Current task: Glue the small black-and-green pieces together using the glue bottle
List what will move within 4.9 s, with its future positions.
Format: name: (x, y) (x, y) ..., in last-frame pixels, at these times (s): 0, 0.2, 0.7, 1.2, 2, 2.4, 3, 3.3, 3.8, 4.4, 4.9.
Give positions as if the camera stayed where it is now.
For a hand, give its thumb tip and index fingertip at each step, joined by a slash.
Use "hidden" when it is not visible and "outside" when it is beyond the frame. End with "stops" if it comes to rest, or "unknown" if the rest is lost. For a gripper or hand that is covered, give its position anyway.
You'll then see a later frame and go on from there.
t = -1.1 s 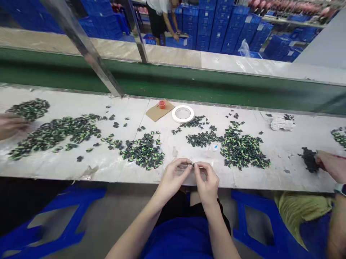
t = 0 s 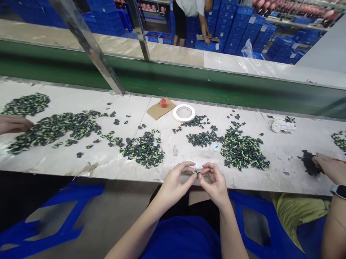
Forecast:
white glue bottle with blue tip: (215, 150) (215, 150) (215, 150) (219, 161) (213, 167) (209, 166) (209, 165) (209, 164) (218, 163) (215, 156) (214, 154)
left hand: (195, 175)/(196, 165) (193, 175)/(193, 162) (161, 151)/(165, 152) (169, 152)/(170, 158) (186, 165)/(190, 158) (187, 164)/(189, 160) (187, 165)/(188, 161) (187, 165)/(188, 160) (186, 165)/(189, 158) (173, 128)/(176, 129) (194, 158)/(195, 158)
right hand: (198, 174)/(202, 167) (201, 174)/(204, 168) (208, 159)/(220, 147) (210, 162)/(218, 161) (211, 162)/(211, 169) (207, 161)/(208, 170) (208, 160)/(210, 171) (207, 160)/(209, 170) (216, 160)/(215, 163) (208, 159)/(228, 152) (196, 168)/(198, 163)

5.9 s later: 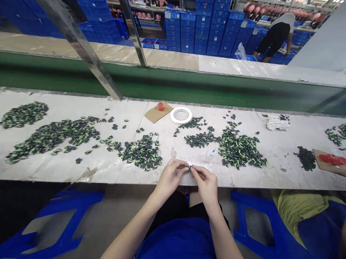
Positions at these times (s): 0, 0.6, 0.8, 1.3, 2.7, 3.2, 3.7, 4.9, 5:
white glue bottle with blue tip: (211, 154) (211, 154) (211, 154) (211, 154) (214, 157) (222, 166) (207, 164) stops
small black-and-green piece: (189, 168) (192, 171) (192, 172) (194, 173) hidden hidden hidden hidden hidden
left hand: (185, 167)/(189, 166) (190, 173)/(192, 171) (190, 174)/(192, 172) (191, 175)/(194, 173) (152, 142)/(159, 144) (187, 159)/(187, 160) (181, 166)/(183, 165) stops
right hand: (191, 169)/(189, 167) (193, 173)/(195, 164) (192, 174)/(195, 166) (196, 174)/(200, 166) (206, 160)/(215, 155) (224, 162)/(222, 161) (207, 160)/(206, 167) (205, 160)/(204, 170) (206, 159)/(205, 170)

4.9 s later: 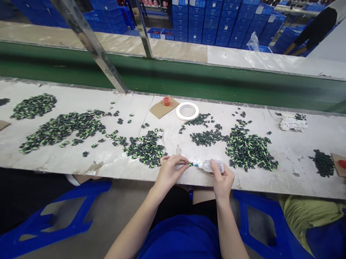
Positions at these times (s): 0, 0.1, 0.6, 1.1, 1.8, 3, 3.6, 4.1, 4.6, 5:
white glue bottle with blue tip: (211, 166) (212, 166) (211, 166) (221, 163) (198, 154) stops
small black-and-green piece: (191, 164) (191, 164) (191, 164) (191, 165) (191, 166) (193, 168) (194, 171) (195, 172) (210, 169) hidden
left hand: (188, 165)/(188, 164) (188, 165)/(188, 164) (188, 165)/(188, 165) (189, 167)/(190, 164) (189, 166)/(192, 165) (189, 168)/(193, 166) (191, 171)/(195, 169) (191, 174)/(196, 171) (185, 172)/(188, 162) (159, 162)/(169, 160)
right hand: (212, 160)/(211, 170) (213, 160)/(212, 171) (211, 160)/(211, 171) (217, 162)/(219, 162) (216, 144)/(216, 144) (198, 171)/(194, 168) (196, 174)/(193, 172) (197, 176)/(194, 175) (214, 172)/(212, 172) (200, 164)/(209, 151)

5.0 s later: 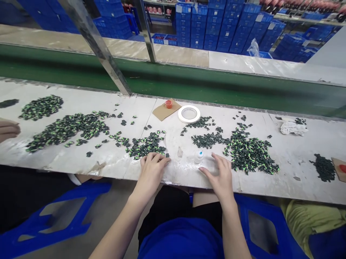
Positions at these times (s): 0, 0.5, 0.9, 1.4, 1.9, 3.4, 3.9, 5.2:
white glue bottle with blue tip: (200, 157) (211, 160) (212, 165) (208, 166) (208, 166) (193, 153) (190, 151) (190, 151)
small black-and-green piece: hidden (190, 169) (189, 169) (190, 168) (190, 169) (189, 170) (189, 170) (198, 172)
left hand: (160, 164)/(170, 162) (189, 170)/(190, 170) (187, 169)/(189, 167) (187, 169)/(189, 167) (187, 169)/(189, 168) (186, 172)/(188, 169) (186, 172)/(189, 170) (197, 173)/(199, 171)
right hand: (201, 167)/(210, 153) (205, 166)/(210, 162) (217, 160)/(214, 167) (211, 160)/(212, 168) (212, 160)/(212, 169) (186, 158)/(198, 150) (222, 140)/(221, 140) (199, 175)/(200, 162)

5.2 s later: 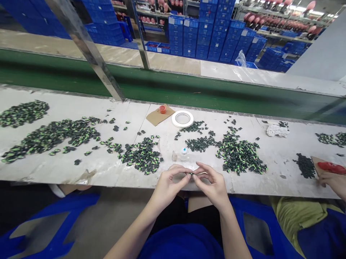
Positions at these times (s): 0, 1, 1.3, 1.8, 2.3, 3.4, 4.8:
white glue bottle with blue tip: (184, 153) (184, 153) (184, 153) (209, 159) (206, 168) (204, 168) (188, 163)
left hand: (190, 175)/(193, 174) (162, 162)/(166, 159) (158, 161)/(168, 161) (183, 170)/(185, 171) (183, 172)/(184, 166) (183, 171)/(183, 169) (178, 174)/(181, 173)
right hand: (193, 177)/(193, 164) (219, 157)/(225, 150) (178, 162)/(183, 148) (205, 162)/(208, 162) (206, 163)/(206, 171) (205, 162)/(206, 172) (205, 148)/(203, 149)

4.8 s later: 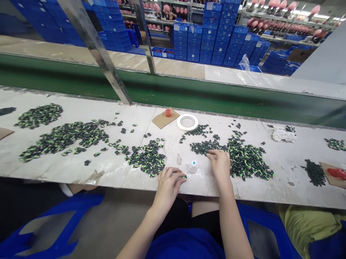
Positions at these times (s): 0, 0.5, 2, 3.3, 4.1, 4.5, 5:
small black-and-green piece: (185, 176) (188, 177) (199, 182) hidden hidden hidden hidden
pile of small black pieces: (205, 147) (205, 147) (205, 147) (205, 147) (206, 153) (205, 152) (203, 165)
left hand: (183, 177)/(185, 177) (185, 177)/(188, 176) (197, 184)/(201, 182) (203, 198)/(207, 193) (199, 158)/(202, 143) (192, 149)/(196, 137) (192, 163)/(205, 157)
right hand: (209, 152)/(207, 153) (212, 157)/(211, 160) (200, 185)/(200, 172) (231, 154)/(230, 147) (196, 148)/(197, 135) (201, 133)/(199, 126) (201, 160)/(201, 147)

